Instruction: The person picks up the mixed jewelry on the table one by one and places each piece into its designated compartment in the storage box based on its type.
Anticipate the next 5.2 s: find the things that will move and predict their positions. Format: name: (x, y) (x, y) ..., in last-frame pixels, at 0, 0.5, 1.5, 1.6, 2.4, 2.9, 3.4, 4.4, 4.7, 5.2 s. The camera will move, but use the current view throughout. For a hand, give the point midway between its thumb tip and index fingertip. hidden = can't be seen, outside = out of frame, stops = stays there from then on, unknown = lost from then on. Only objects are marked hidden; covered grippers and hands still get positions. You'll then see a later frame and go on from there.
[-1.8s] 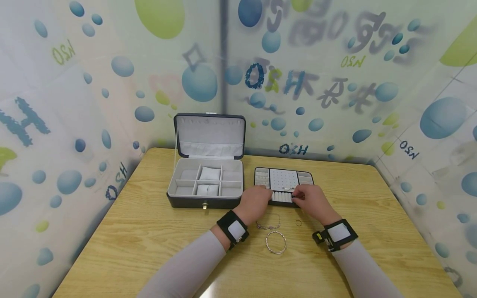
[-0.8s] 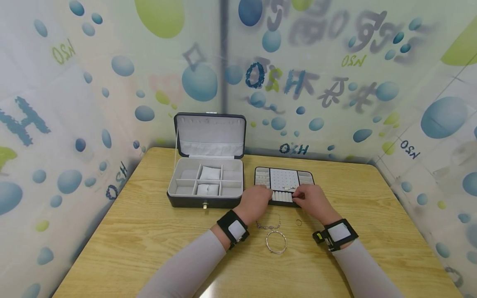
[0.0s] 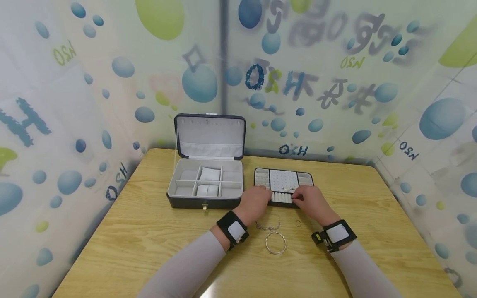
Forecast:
right hand: (289, 201) (289, 201) (289, 201) (288, 200) (288, 200) (289, 198) (292, 199) (292, 214) (291, 219) (293, 223)

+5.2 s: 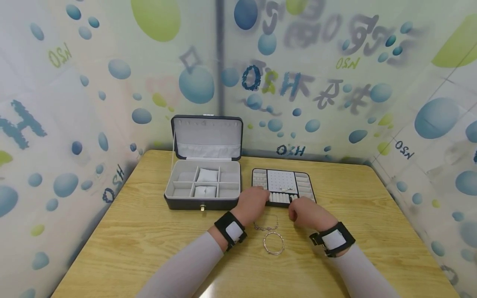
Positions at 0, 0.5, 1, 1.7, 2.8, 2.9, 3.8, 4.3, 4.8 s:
right hand: (291, 223) (293, 222) (292, 222) (291, 222) (290, 211) (290, 210) (294, 199) stops

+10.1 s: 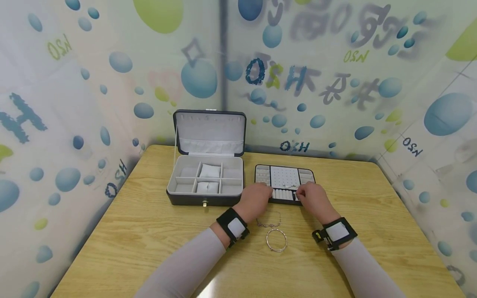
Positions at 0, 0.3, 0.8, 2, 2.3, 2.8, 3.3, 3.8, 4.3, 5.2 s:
right hand: (294, 196) (295, 196) (295, 197) (295, 197) (293, 201) (287, 209) (282, 219) (281, 228) (280, 233) (280, 232)

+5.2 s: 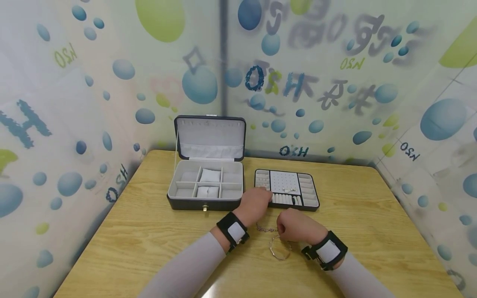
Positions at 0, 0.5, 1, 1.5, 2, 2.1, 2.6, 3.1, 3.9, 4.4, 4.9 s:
round silver bangle: (280, 248) (281, 250) (282, 249) (282, 246) (288, 231) (286, 228) (279, 210) (275, 201) (270, 200) (251, 189) (233, 182)
left hand: (263, 203) (262, 203) (262, 203) (263, 203) (264, 204) (265, 204) (269, 201) (270, 197) (262, 194) (244, 182) (226, 175)
right hand: (280, 236) (281, 238) (279, 239) (279, 234) (286, 220) (286, 218) (283, 206) (282, 199) (278, 199) (269, 206) (249, 199)

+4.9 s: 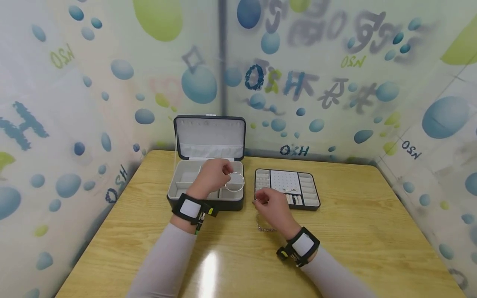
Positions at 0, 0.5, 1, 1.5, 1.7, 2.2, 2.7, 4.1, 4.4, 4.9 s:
round silver bangle: (234, 181) (231, 188) (234, 192) (234, 192) (234, 192) (234, 193) (234, 192) hidden hidden hidden
left hand: (226, 175) (222, 180) (226, 186) (228, 186) (228, 186) (227, 187) (227, 186) (236, 185) stops
right hand: (250, 199) (238, 192) (238, 193) (238, 193) (238, 193) (238, 193) (238, 193) (269, 214) stops

